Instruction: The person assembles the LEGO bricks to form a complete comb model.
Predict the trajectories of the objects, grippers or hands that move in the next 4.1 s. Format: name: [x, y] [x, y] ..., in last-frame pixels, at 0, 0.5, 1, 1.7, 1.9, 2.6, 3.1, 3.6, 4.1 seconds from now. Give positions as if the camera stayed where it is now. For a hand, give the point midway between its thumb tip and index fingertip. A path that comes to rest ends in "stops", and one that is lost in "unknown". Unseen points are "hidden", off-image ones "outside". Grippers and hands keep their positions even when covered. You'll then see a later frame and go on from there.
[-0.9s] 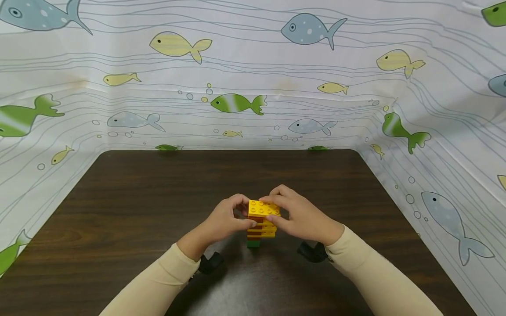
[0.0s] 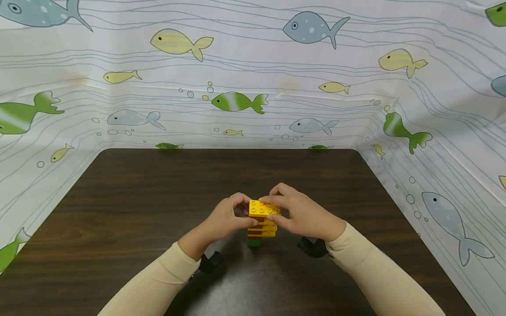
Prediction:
left hand: [252, 217] [251, 212] [250, 211] [249, 212] [249, 210] [243, 220] [245, 225] stops
right hand: [261, 213] [261, 214] [261, 214] [261, 213] [261, 211] [269, 219] [265, 227] stops

